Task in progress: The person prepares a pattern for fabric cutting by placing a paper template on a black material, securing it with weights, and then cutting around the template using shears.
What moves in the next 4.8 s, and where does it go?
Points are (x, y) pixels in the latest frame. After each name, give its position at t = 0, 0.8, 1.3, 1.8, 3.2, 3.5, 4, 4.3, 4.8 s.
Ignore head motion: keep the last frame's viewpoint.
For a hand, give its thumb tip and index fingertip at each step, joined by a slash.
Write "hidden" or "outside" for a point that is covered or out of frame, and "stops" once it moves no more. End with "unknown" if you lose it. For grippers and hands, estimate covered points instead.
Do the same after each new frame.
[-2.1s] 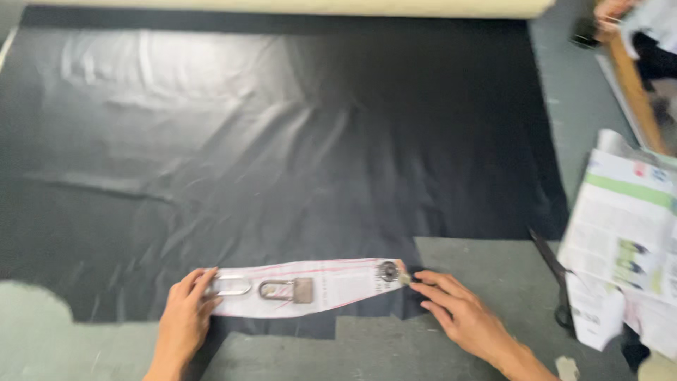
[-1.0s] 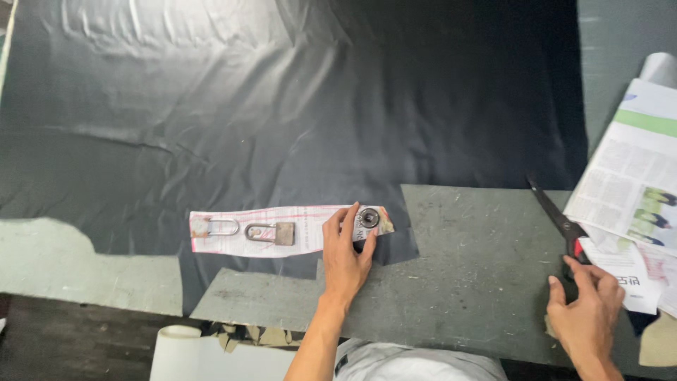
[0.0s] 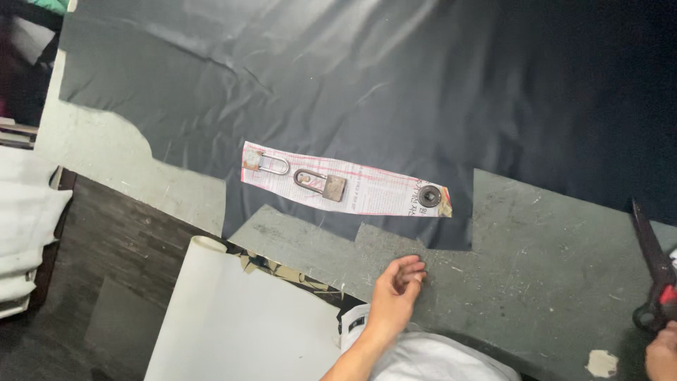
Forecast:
black shears with red-trimmed handles: (667, 265) (661, 250) (650, 259) (597, 272) (521, 274) (513, 275) (506, 275) (507, 274) (489, 269)
round metal socket weight: (428, 196) (428, 196) (416, 196) (412, 200) (377, 233) stops
left hand: (419, 274)/(418, 255) (416, 251)/(409, 233) (416, 215)/(404, 191) (429, 213)/(401, 196) (435, 299)/(445, 303) (435, 298)/(446, 306) (436, 298)/(446, 305) (435, 295)/(445, 303) (438, 293)/(448, 300)

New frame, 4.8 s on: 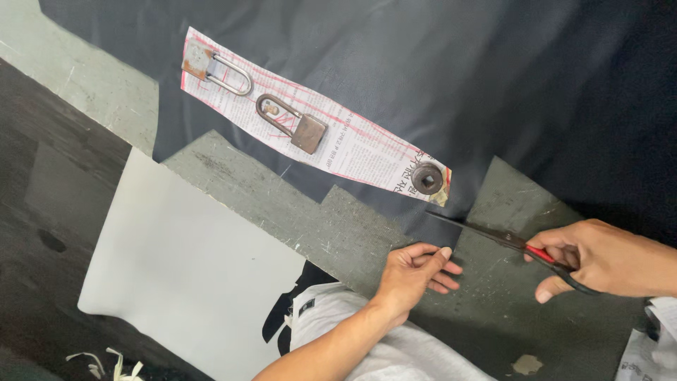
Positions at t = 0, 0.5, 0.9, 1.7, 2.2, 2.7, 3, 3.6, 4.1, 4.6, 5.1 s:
black shears with red-trimmed handles: (512, 242) (498, 236) (491, 233) (475, 230) (455, 224) (444, 217) (428, 211) (418, 213) (416, 211) (407, 206) (412, 203)
left hand: (447, 251)/(451, 258) (447, 252)/(453, 259) (450, 254)/(456, 261) (456, 257)/(462, 263) (459, 257)/(466, 263) (463, 259)/(470, 263) (464, 260)/(470, 263) (469, 262)/(477, 263) (476, 264)/(485, 257) (482, 264)/(487, 266) (323, 206)/(326, 194)
right hand: (539, 296)/(534, 266) (523, 289)/(525, 263) (514, 286)/(515, 260) (490, 282)/(493, 253) (470, 278)/(478, 252) (450, 270)/(464, 247) (439, 263)/(471, 241) (425, 257)/(450, 242) (419, 254)/(436, 234) (411, 248)/(427, 227) (420, 252)/(440, 229)

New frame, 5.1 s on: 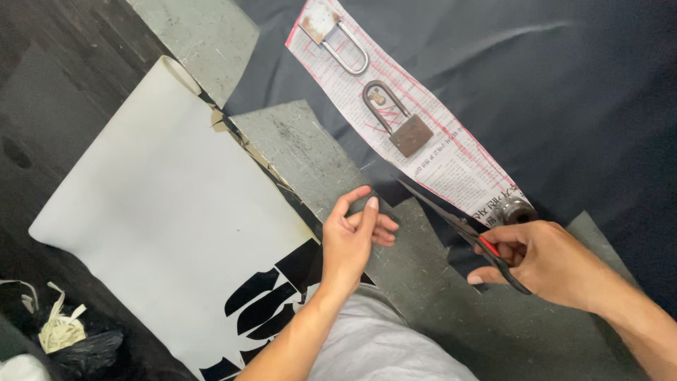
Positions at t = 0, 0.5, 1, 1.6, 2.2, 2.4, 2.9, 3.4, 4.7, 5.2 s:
black shears with red-trimmed handles: (465, 229) (461, 226) (453, 218) (443, 211) (424, 200) (416, 194) (404, 182) (383, 166) (340, 118) (328, 102)
left hand: (374, 205)/(373, 194) (388, 203)/(392, 204) (392, 202)/(397, 204) (397, 203)/(400, 205) (399, 206)/(402, 209) (401, 207)/(403, 212) (400, 210)/(399, 217) (400, 220)/(400, 220) stops
right hand: (465, 278)/(483, 261) (459, 275)/(482, 261) (448, 268)/(468, 248) (432, 260)/(455, 248) (415, 249)/(436, 238) (410, 244)/(426, 230) (397, 232)/(411, 218) (378, 215)/(394, 201) (330, 169)/(352, 158) (318, 152)/(340, 141)

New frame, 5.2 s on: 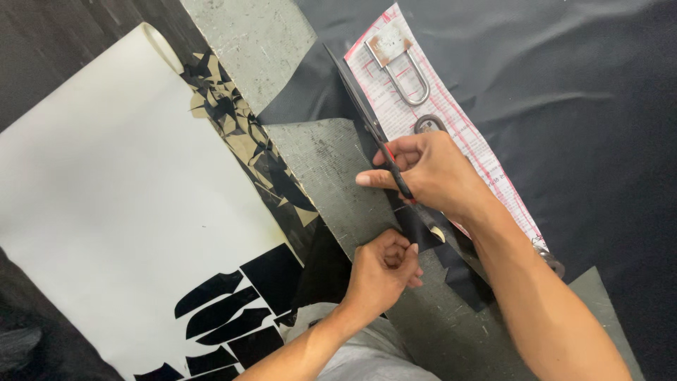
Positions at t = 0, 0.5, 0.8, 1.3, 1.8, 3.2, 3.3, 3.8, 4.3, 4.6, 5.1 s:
black shears with red-trimmed handles: (377, 132) (360, 119) (437, 198) (392, 267) (320, 232) (316, 199) (321, 190) (334, 170) (352, 146) (358, 142) (378, 127)
black fabric offcut strip: (415, 225) (414, 222) (294, 183) outside stops
left hand: (418, 248)/(415, 256) (418, 249)/(414, 256) (246, 194)/(248, 190) (386, 98)/(398, 83) (399, 75)/(409, 65) (398, 66)/(399, 58) (395, 65)/(396, 58) (394, 62)/(395, 53) (392, 60)/(393, 53) (390, 63)/(391, 55) (386, 71)/(387, 62)
right hand: (363, 183)/(378, 172) (345, 172)/(361, 164) (427, 262)/(428, 240) (367, 306)/(376, 291) (284, 263)/(294, 250) (268, 206)/(285, 211) (271, 200)/(288, 205) (285, 175)/(301, 183) (303, 144)/(316, 154) (311, 136)/(321, 148) (329, 123)/(335, 136)

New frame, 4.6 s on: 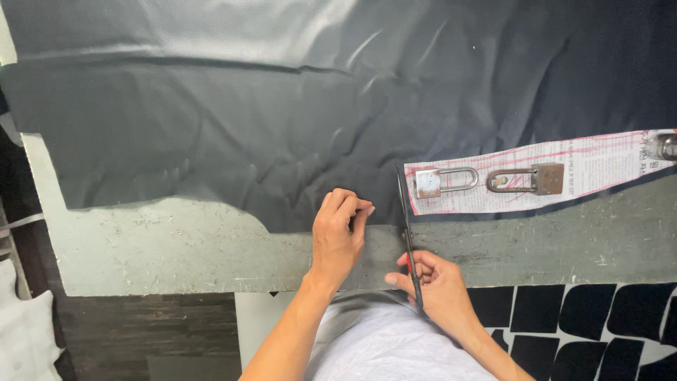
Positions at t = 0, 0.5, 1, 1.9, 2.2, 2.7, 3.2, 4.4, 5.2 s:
black shears with red-trimmed handles: (408, 239) (405, 217) (405, 207) (412, 211) (473, 218) outside outside outside outside
round metal socket weight: (665, 147) (665, 147) (665, 147) (665, 147) (665, 147) (665, 147) outside stops
left hand: (370, 208)/(365, 207) (373, 212)/(368, 210) (375, 214)/(371, 213) (381, 210)/(377, 206) (386, 206)/(380, 201) (676, 183)/(657, 143) outside outside outside
right hand: (388, 278)/(397, 265) (385, 260)/(395, 250) (383, 245)/(391, 239) (393, 244)/(404, 246) (453, 263)/(465, 256) (676, 286)/outside outside outside outside

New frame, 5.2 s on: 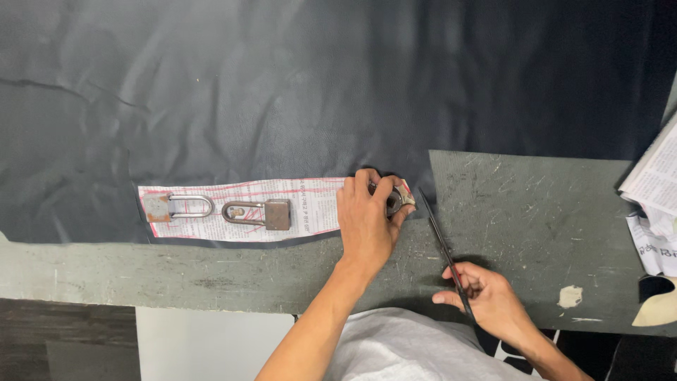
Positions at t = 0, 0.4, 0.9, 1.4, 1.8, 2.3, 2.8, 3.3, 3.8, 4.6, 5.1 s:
black shears with red-trimmed handles: (446, 254) (441, 241) (438, 229) (434, 220) (431, 219) (431, 214) (496, 169) (491, 154) (500, 148) (454, 143) (392, 140)
round metal socket weight: (392, 198) (394, 201) (397, 205) (400, 210) (397, 209) (400, 209) (401, 207) (398, 216) (402, 213) (408, 210) (412, 203)
left hand: (411, 210)/(399, 183) (412, 212)/(398, 185) (414, 213)/(398, 190) (414, 220)/(401, 196) (414, 219)/(399, 195) (414, 217)/(400, 196) (407, 205)/(395, 190) (400, 220)/(388, 196) (403, 223)/(390, 195) (405, 222)/(391, 189) (409, 219)/(393, 183)
right hand: (435, 299)/(446, 287) (427, 288)/(438, 273) (423, 276)/(434, 261) (420, 270)/(427, 254) (417, 265)/(424, 250) (419, 263)/(424, 250) (520, 211)/(511, 192) (529, 189)/(511, 167) (534, 187)/(520, 163) (480, 182)/(476, 159) (417, 182)/(423, 160)

